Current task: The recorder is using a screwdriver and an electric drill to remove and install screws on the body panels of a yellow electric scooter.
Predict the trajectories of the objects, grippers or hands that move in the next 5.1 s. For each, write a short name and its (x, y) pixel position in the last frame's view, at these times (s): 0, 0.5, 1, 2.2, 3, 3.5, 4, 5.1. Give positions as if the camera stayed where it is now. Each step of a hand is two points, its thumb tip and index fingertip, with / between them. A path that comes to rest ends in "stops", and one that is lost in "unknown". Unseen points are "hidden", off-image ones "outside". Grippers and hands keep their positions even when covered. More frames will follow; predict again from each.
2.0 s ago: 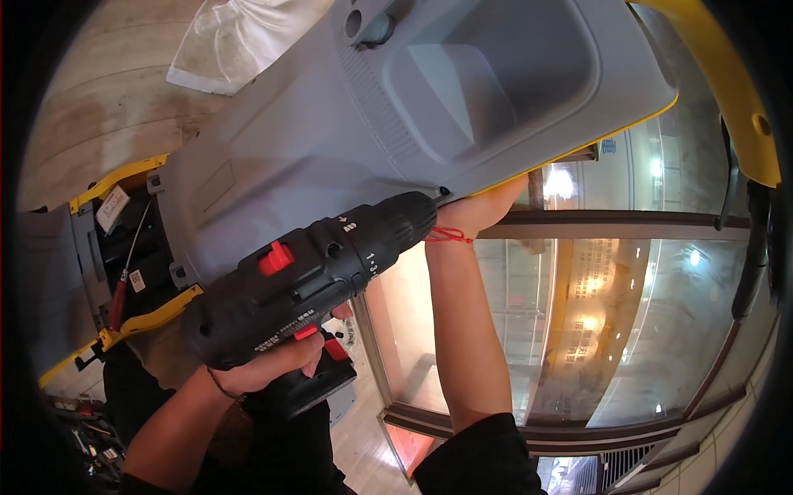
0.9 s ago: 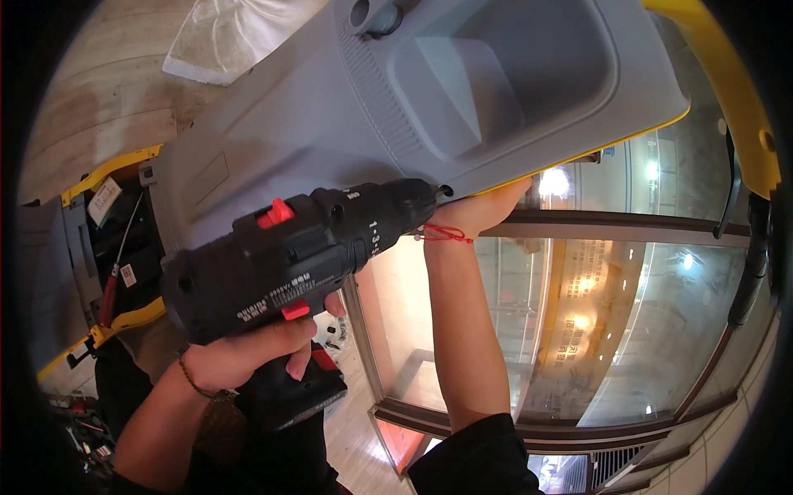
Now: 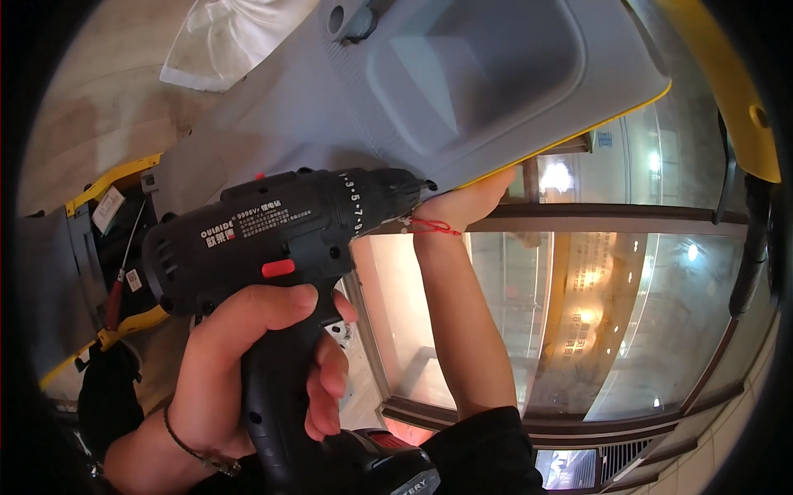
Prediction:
black cordless drill: (275, 241) (284, 249) (279, 254) (265, 241) (257, 237) (253, 240) (256, 232) (262, 141)
left hand: (290, 282)/(342, 317) (312, 261)/(364, 318) (311, 274)/(368, 316) (266, 296)/(269, 263) (207, 285)/(188, 227) (209, 277)/(190, 218) (209, 269)/(199, 209) (190, 188)/(209, 141)
right hand: (489, 144)/(485, 129) (488, 143)/(481, 127) (484, 143)/(479, 126) (481, 133)/(481, 120) (492, 134)/(482, 114) (493, 137)/(481, 115) (488, 137)/(479, 117) (508, 137)/(491, 123)

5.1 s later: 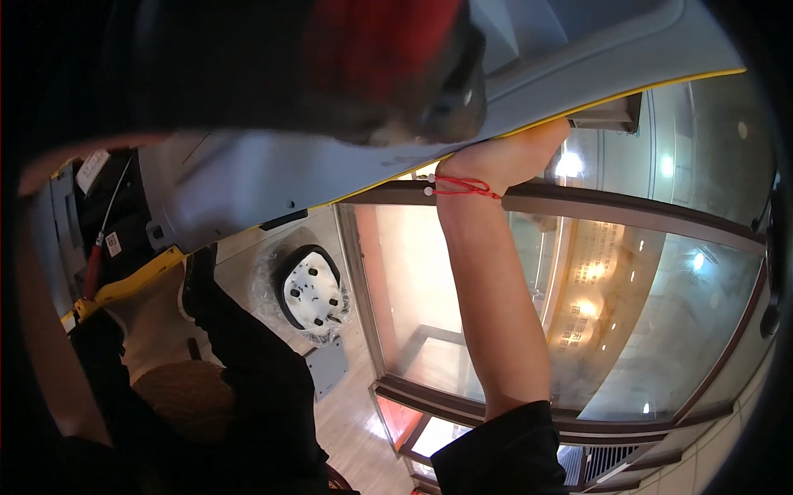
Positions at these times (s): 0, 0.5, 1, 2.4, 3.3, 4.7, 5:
black cordless drill: (254, 68) (234, 79) (211, 107) (188, 98) (207, 125) (211, 119) (218, 169)
left hand: (159, 124)/(191, 70) (157, 132)/(183, 79) (162, 131)/(181, 81) (202, 209)/(201, 155) (173, 182)/(185, 145) (200, 208)/(206, 159) (220, 223)/(223, 174)
right hand: (555, 95)/(534, 79) (536, 79)/(536, 72) (548, 86)/(542, 58) (555, 97)/(548, 61) (547, 90)/(533, 63) stops

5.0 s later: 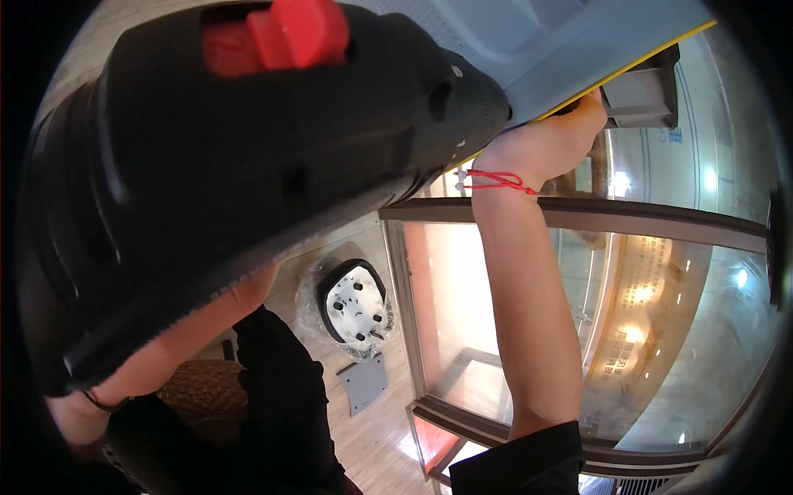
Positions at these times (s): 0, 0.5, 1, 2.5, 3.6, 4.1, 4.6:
black cordless drill: (254, 161) (252, 165) (255, 169) (280, 226) (265, 225) (215, 248) (210, 243)
left hand: (252, 211)/(260, 167) (263, 256)/(265, 207) (284, 264)/(279, 212) (266, 215)/(270, 133) (251, 233)/(259, 110) (226, 304)/(215, 259) (204, 286)/(181, 239)
right hand: (581, 81)/(567, 59) (575, 77)/(570, 60) (582, 78)/(570, 56) (554, 75)/(557, 63) (564, 89)/(550, 67) (571, 88)/(559, 64) (477, 203)/(486, 161)

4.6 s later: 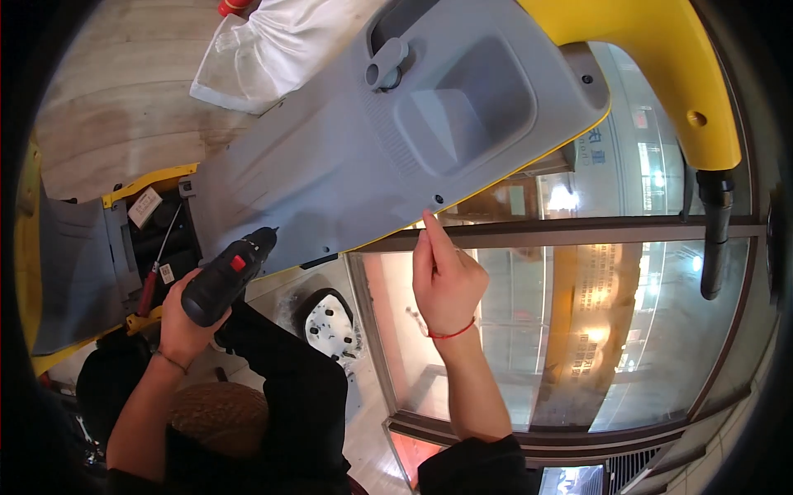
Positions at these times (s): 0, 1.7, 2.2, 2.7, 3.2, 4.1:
black cordless drill: (228, 276) (218, 237) (205, 234) (203, 237) (202, 234) (319, 250)
left hand: (225, 311)/(202, 274) (219, 272)/(212, 255) (206, 268)/(205, 250) (206, 273)/(204, 252) (205, 269)/(204, 248) (337, 302)/(348, 282)
right hand: (425, 241)/(429, 217) (421, 248)/(427, 223) (400, 230)/(432, 203) (391, 210)/(433, 198) (385, 224)/(392, 225) (271, 353)/(306, 302)

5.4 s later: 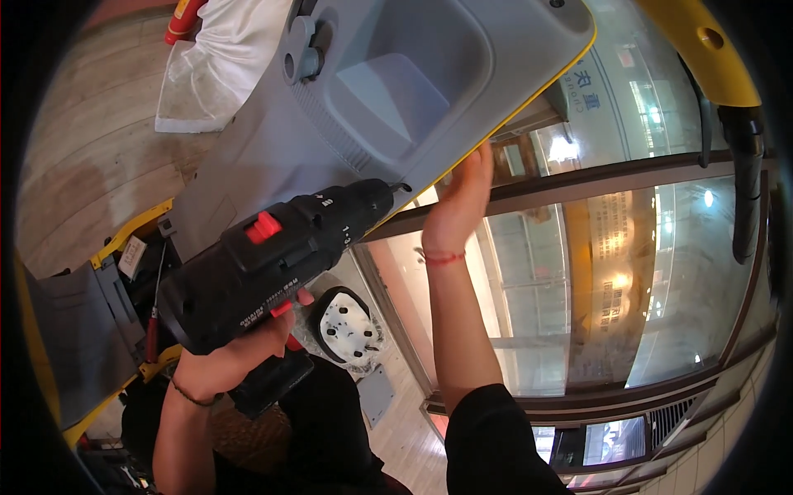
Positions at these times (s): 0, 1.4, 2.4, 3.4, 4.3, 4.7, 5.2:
black cordless drill: (263, 270) (267, 254) (266, 254) (262, 252) (271, 265) (287, 285) (281, 275)
left hand: (284, 314)/(297, 284) (287, 304)/(298, 250) (290, 302)/(302, 255) (284, 304)/(301, 254) (299, 316)/(312, 274) (346, 333)/(349, 296) (311, 312)/(334, 311)
right hand: (473, 150)/(476, 123) (470, 146)/(464, 115) (470, 143)/(464, 116) (470, 147)/(464, 119) (467, 146)/(463, 119) (464, 143)/(457, 108) (464, 143)/(451, 106)

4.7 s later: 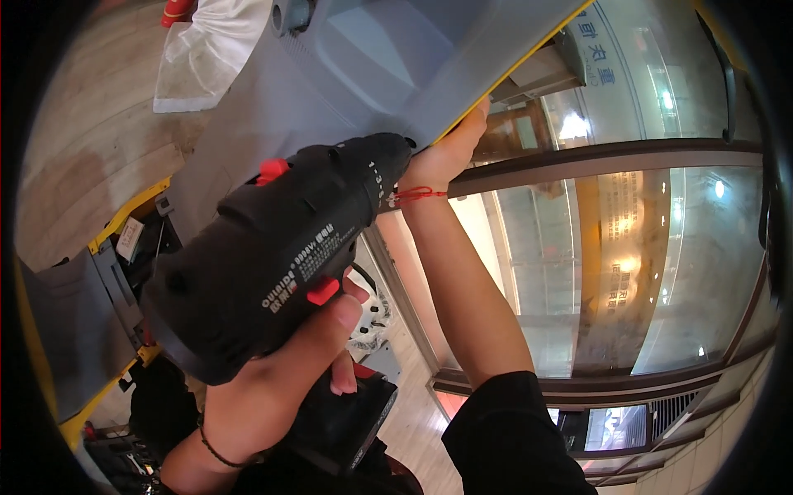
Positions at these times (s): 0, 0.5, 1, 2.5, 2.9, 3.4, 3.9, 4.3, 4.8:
black cordless drill: (273, 254) (266, 241) (266, 240) (253, 227) (255, 234) (195, 303) (198, 279) (174, 272) (190, 270)
left hand: (338, 308)/(345, 266) (298, 284)/(328, 283) (301, 296)/(328, 276) (287, 291)/(314, 264) (289, 293)/(314, 250) (211, 367)/(247, 332) (214, 322)/(237, 311) (191, 311)/(211, 304) (207, 312)/(226, 304)
right hand: (475, 104)/(466, 69) (475, 104)/(460, 67) (476, 106)/(463, 68) (480, 106)/(467, 69) (477, 108)/(463, 71) (475, 106)/(472, 78) (425, 174)/(415, 158) (429, 175)/(434, 170) (424, 173)/(430, 170)

